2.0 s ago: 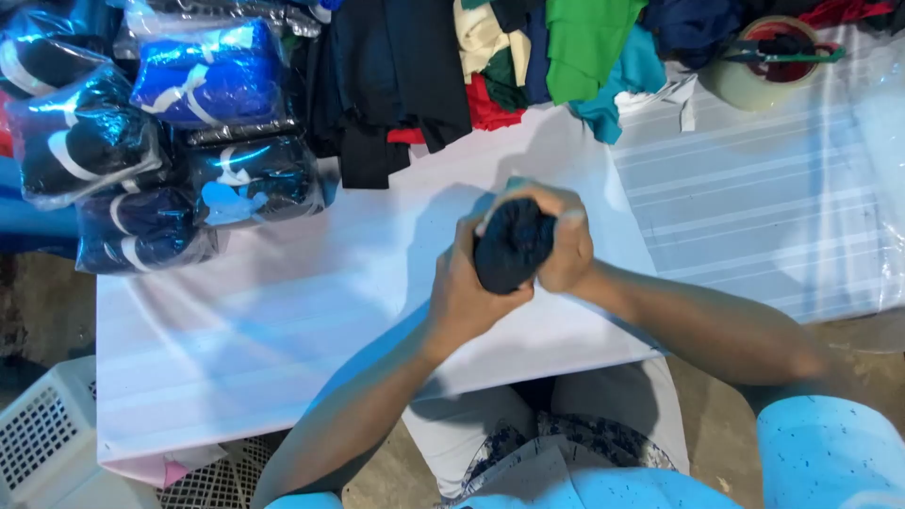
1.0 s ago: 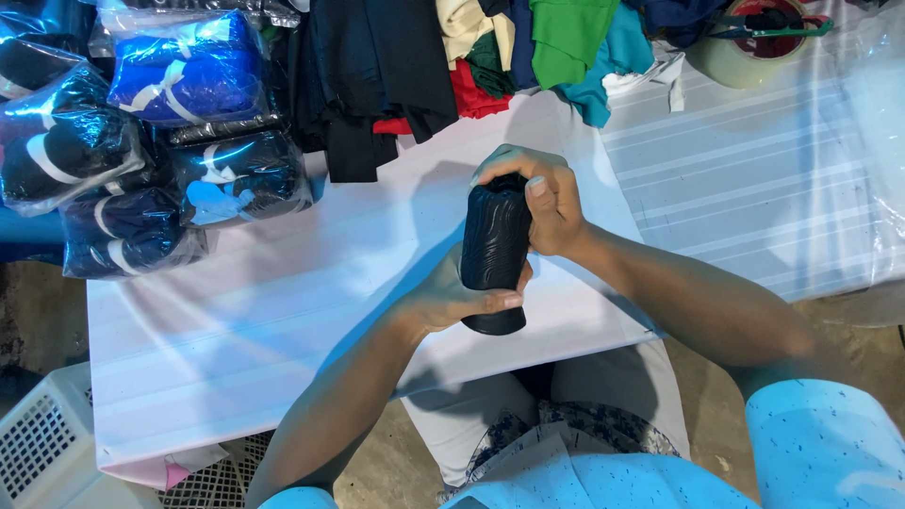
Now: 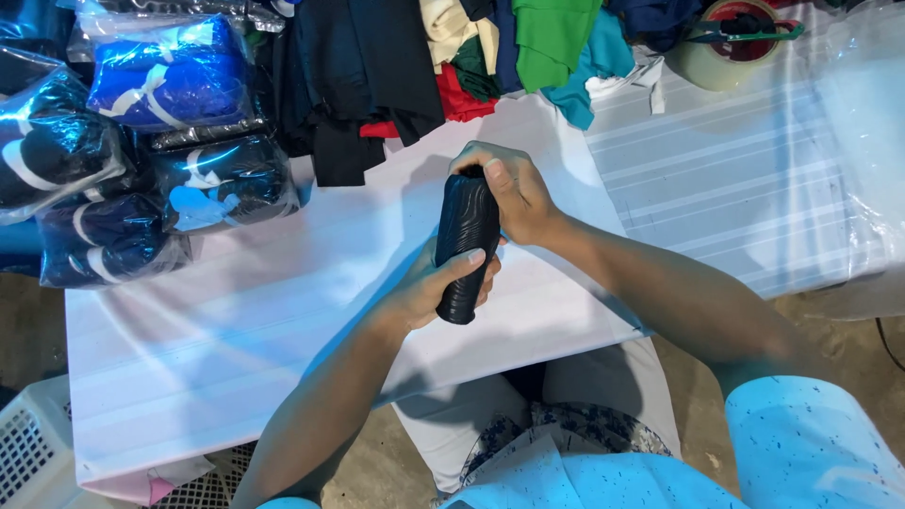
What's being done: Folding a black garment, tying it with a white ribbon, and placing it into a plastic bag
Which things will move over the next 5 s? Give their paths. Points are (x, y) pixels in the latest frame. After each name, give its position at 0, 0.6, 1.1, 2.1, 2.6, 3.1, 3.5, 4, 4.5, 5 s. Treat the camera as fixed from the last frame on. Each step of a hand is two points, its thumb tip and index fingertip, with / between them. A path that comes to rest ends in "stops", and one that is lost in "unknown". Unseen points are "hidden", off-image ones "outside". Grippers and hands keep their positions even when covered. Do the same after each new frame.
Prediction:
rolled black garment: (467, 245) (428, 213) (425, 222) (451, 227) (409, 213) (407, 202) (466, 223) (436, 205) (436, 203) (457, 220)
white ribbon: (642, 79) (637, 82) (586, 82) (494, 196) (482, 176) (464, 178) (406, 197) (480, 196) (450, 263) (460, 259)
left hand: (488, 248)/(491, 260) (454, 223)/(460, 208) (449, 231)/(458, 210) (478, 257)/(469, 220) (443, 227)/(438, 213) (437, 211)/(402, 183) (489, 250)/(456, 181) (451, 228)/(416, 175) (442, 238)/(409, 173) (456, 217)/(446, 196)
right hand: (485, 199)/(448, 170) (647, 94)/(646, 63) (599, 72)/(601, 88) (468, 196)/(474, 196) (511, 172)/(509, 154) (504, 168)/(501, 180) (470, 208)/(463, 234) (476, 207)/(473, 196) (462, 275)/(463, 269) (457, 252)/(484, 250)

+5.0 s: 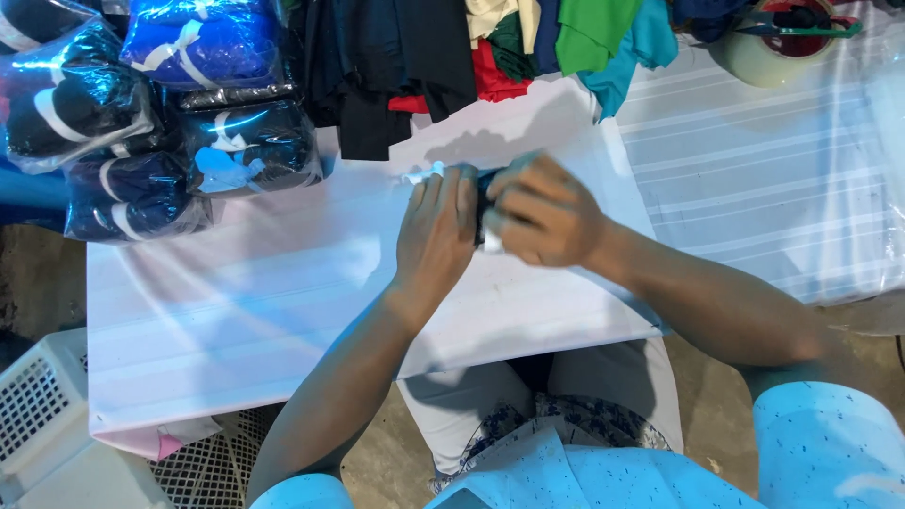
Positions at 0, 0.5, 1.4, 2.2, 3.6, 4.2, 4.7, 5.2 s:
rolled black garment: (481, 202) (493, 203) (465, 180) (483, 175) (498, 188) (500, 189) (504, 196) (499, 204)
white ribbon: (488, 238) (505, 187) (421, 145) (477, 175) (496, 175) (493, 179) (499, 165) (487, 188)
left hand: (480, 199)/(471, 176) (484, 218)/(496, 168) (451, 178)/(467, 141) (487, 201)/(477, 165) (492, 187)/(494, 187) (496, 188)/(496, 180) (504, 200)/(503, 195) (476, 186)/(485, 200)
right hand: (482, 232)/(509, 233) (516, 169)/(517, 183) (474, 185)/(479, 199) (497, 177)/(501, 188) (509, 134)/(520, 169) (504, 136)/(506, 176) (508, 136)/(507, 168) (490, 194)/(480, 180)

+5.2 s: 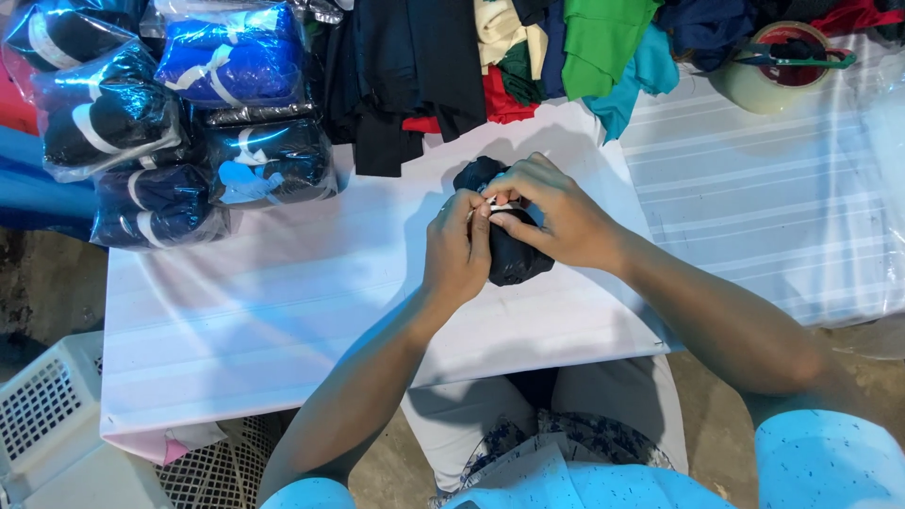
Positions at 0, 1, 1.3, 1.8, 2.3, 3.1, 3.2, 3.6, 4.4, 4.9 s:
left hand: (483, 203)/(491, 216) (492, 207)/(499, 223) (503, 211)/(505, 223) (497, 209)/(499, 225) (491, 206)/(485, 214) (501, 206)/(482, 228) (501, 207)/(490, 232) (508, 213)/(501, 222) (502, 218)/(482, 209) (497, 211)/(502, 213)
right hand: (496, 211)/(487, 197) (506, 208)/(505, 216) (506, 217)/(523, 228) (510, 210)/(514, 214) (516, 197)/(538, 208) (513, 164)/(515, 192) (510, 168)/(516, 195) (510, 169)/(509, 201) (506, 192)/(496, 198) (498, 207)/(492, 198)

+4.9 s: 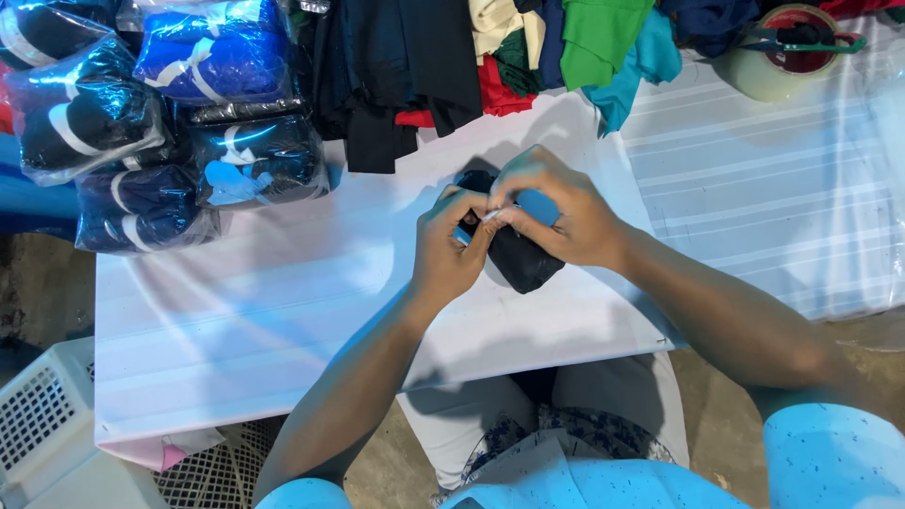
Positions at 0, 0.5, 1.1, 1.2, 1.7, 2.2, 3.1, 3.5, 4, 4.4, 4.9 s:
rolled black garment: (509, 230) (507, 223) (514, 230) (513, 229) (503, 224) (496, 224) (491, 222) (494, 226) (493, 221) (479, 190) (480, 200)
white ribbon: (492, 216) (501, 210) (508, 218) (510, 216) (490, 205) (485, 209) (484, 210) (487, 208) (482, 205) (473, 185) (478, 200)
left hand: (496, 209)/(500, 212) (489, 207)/(499, 214) (509, 213)/(505, 217) (505, 211)/(505, 220) (491, 205)/(488, 210) (491, 206)/(490, 210) (478, 193)/(480, 194) (479, 194)/(482, 195) (479, 194)/(479, 195) (448, 177)/(441, 186) (444, 174)/(437, 158)
right hand: (497, 207)/(490, 197) (505, 187)/(500, 191) (501, 167)/(524, 221) (503, 158)/(518, 213) (504, 204)/(488, 192) (500, 217)/(486, 199) (500, 198)/(498, 171) (488, 222)/(481, 184) (491, 199)/(494, 200) (510, 188)/(522, 193) (504, 232)/(496, 172)

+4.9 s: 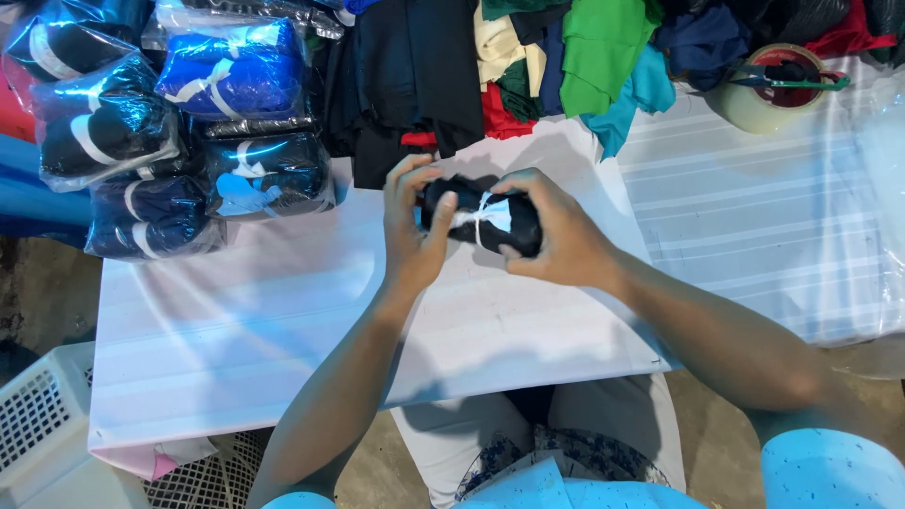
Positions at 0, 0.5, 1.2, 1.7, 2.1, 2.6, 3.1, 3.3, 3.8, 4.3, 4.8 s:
rolled black garment: (482, 216) (500, 221) (510, 242) (510, 241) (484, 235) (482, 193) (488, 193) (476, 201) (493, 211) (490, 224) (496, 240)
white ribbon: (481, 216) (504, 222) (519, 248) (517, 244) (494, 243) (496, 208) (501, 210) (496, 220) (491, 223) (495, 240) (500, 245)
left hand: (449, 190)/(442, 175) (467, 215)/(474, 216) (467, 251)/(473, 275) (454, 239)/(476, 257) (442, 209)/(431, 206) (502, 224)/(450, 164) (503, 230)/(471, 175) (497, 230)/(424, 151) (474, 215)/(462, 206) (442, 202)/(443, 235) (434, 197)/(462, 223)
right hand: (505, 248)/(498, 190) (522, 177)/(509, 165) (551, 169)/(523, 196) (543, 179)/(520, 173) (508, 220)/(489, 198) (516, 200)/(509, 186) (514, 194)/(508, 199) (508, 198)/(498, 190) (493, 224)/(500, 169) (513, 195)/(511, 196) (515, 178)/(508, 215)

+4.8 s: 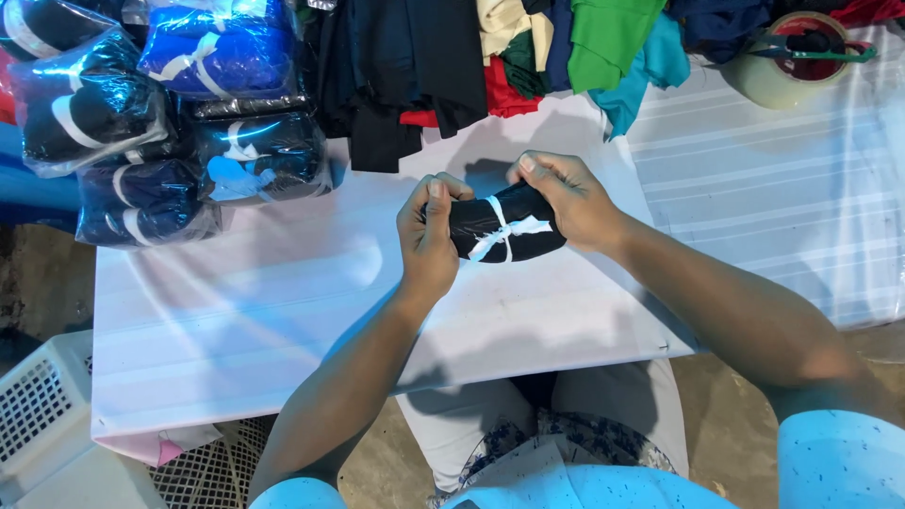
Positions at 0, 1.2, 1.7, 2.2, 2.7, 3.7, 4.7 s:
rolled black garment: (501, 225) (495, 215) (501, 205) (503, 201) (500, 217) (504, 206) (513, 205)
white ribbon: (505, 230) (497, 223) (505, 215) (502, 213) (498, 222) (495, 202) (487, 192)
left hand: (435, 181)/(465, 207) (481, 240)/(474, 192) (474, 196)/(474, 188) (482, 187)/(477, 186) (488, 237)/(485, 207) (492, 241)/(479, 168) (512, 240)/(479, 185)
right hand: (521, 159)/(512, 199) (505, 207)/(503, 189) (508, 226)/(519, 176) (517, 224)/(524, 183) (515, 239)/(508, 198) (509, 239)/(503, 161) (529, 175)/(528, 179)

